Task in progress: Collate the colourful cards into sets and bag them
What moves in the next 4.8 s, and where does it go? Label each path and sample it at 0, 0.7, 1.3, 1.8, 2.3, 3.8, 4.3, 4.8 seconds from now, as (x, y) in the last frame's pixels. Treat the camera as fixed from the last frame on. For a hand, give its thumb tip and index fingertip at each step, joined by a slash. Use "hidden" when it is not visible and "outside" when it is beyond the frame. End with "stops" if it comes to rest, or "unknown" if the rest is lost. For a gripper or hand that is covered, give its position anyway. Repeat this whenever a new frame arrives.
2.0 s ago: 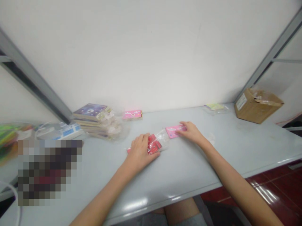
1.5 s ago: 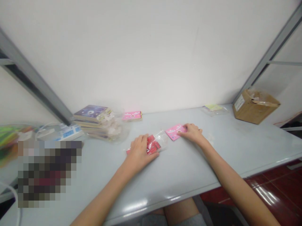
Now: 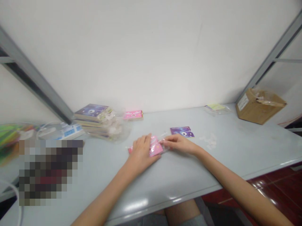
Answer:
clear plastic bag: (159, 142) (161, 141) (160, 142) (160, 147) (160, 147) (161, 146) (162, 147) (161, 148)
pink card: (155, 146) (154, 146) (153, 146) (156, 149) (154, 152) hidden hidden hidden
purple card: (182, 132) (181, 132) (183, 128) (177, 142) (167, 141) (154, 149) stops
left hand: (159, 155)/(153, 136) (160, 154)/(153, 135) (159, 154)/(152, 135) (163, 161)/(159, 135) (163, 159)/(158, 134) (162, 158)/(155, 134) (163, 159)/(157, 134) (163, 161)/(158, 134)
right hand: (165, 143)/(161, 146) (179, 133)/(184, 123) (186, 121)/(188, 123) (176, 131)/(177, 132) (174, 126)/(175, 127) (207, 138)/(205, 137) (193, 137)/(191, 135) (169, 143)/(167, 141)

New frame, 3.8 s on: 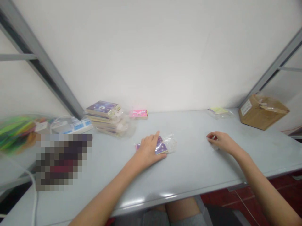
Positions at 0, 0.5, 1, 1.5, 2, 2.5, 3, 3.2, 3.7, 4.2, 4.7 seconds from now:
right hand: (209, 139)/(207, 138) (196, 138)/(195, 136) (174, 141)/(171, 140) (201, 141)/(198, 137) (198, 136)/(198, 138) (186, 134)/(183, 132) (214, 139)/(213, 137) (215, 138)/(214, 138) (204, 136)/(203, 134) (191, 140)/(187, 135) (212, 143)/(212, 144)

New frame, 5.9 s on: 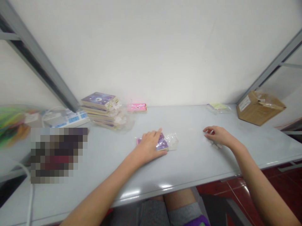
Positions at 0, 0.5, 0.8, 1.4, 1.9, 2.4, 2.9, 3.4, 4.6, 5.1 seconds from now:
clear plastic bag: (166, 141) (166, 141) (166, 141) (166, 141) (165, 139) (162, 131) (157, 137) (161, 113) (156, 107) (156, 107)
purple card: (161, 143) (161, 142) (162, 142) (161, 142) (161, 140) (159, 132) (156, 137) (160, 111) (155, 105) (155, 105)
left hand: (166, 153)/(162, 130) (166, 152)/(162, 129) (166, 152)/(162, 129) (166, 152)/(163, 130) (167, 149)/(162, 127) (168, 142)/(157, 120) (167, 145)/(155, 119) (160, 138)/(159, 128) (158, 141)/(157, 137) (159, 142)/(157, 139)
right hand: (206, 135)/(204, 132) (186, 134)/(183, 132) (184, 129)/(180, 125) (184, 130)/(182, 131) (180, 130)/(177, 129) (171, 124)/(163, 116) (159, 137)/(155, 125) (167, 110)/(169, 106) unknown

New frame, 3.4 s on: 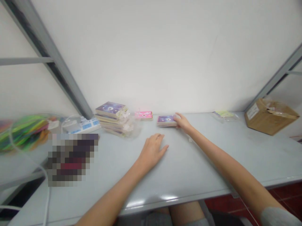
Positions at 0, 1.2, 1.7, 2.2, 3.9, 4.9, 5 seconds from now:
clear plastic bag: (168, 121) (164, 115) stops
purple card: (167, 119) (164, 114) stops
stack of colourful cards: (144, 116) (144, 116) (143, 115) hidden (168, 145) (153, 122) (155, 123)
clear plastic bag: (226, 117) (226, 117) (226, 117) (226, 117) hidden (188, 143) (188, 143)
left hand: (167, 146)/(165, 136) (165, 149)/(164, 145) (166, 149)/(164, 146) (165, 149)/(163, 146) (168, 140)/(165, 141) (150, 123)/(139, 115) (152, 124)/(142, 116)

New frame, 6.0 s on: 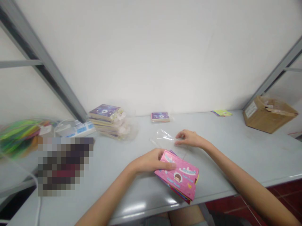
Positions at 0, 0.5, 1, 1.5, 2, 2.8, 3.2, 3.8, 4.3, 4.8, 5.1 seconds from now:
stack of colourful cards: (177, 176) (174, 160) (175, 150) (181, 151) (183, 151) stops
clear plastic bag: (168, 141) (176, 120) (164, 128) (161, 134) (162, 142) (162, 143) (161, 143) (158, 136) (159, 138) (160, 141) (161, 142)
pink cartoon card: hidden hidden hidden hidden hidden hidden hidden (179, 147) (189, 131) (182, 137) (170, 142)
left hand: (177, 169)/(177, 166) (175, 156)/(173, 157) (170, 150)/(166, 149) (176, 160)/(175, 153) (169, 164)/(168, 134) (165, 157)/(163, 132) (161, 156)/(158, 131) (155, 146)/(150, 126) (154, 146)/(150, 128) (159, 150)/(153, 129) (163, 153)/(157, 132)
right hand: (176, 142)/(177, 140) (182, 121)/(182, 120) (178, 127)/(175, 123) (175, 132)/(171, 126) (172, 136)/(167, 129) (171, 139)/(168, 133) (173, 133)/(172, 133) (183, 143)/(183, 141) (192, 126)/(189, 127) (186, 128)/(183, 129) (182, 130)/(179, 125)

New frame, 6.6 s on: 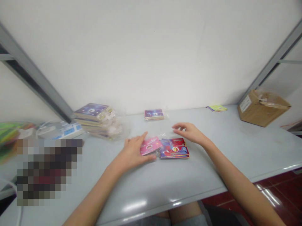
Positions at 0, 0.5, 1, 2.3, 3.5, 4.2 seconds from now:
red and blue card: (174, 147) (175, 142) (182, 138) (154, 149) (148, 144) (149, 143)
red and blue card: hidden (175, 153) (175, 153) (175, 153) (172, 148) (181, 130)
left hand: (156, 157)/(148, 133) (153, 151)/(145, 130) (152, 154)/(146, 129) (156, 155)/(151, 134) (150, 154)/(146, 129) (151, 153)/(147, 128)
right hand: (174, 133)/(172, 131) (179, 137)/(179, 137) (181, 126)/(181, 128) (163, 148)/(156, 145) (176, 141)/(175, 140) (188, 120)/(186, 117)

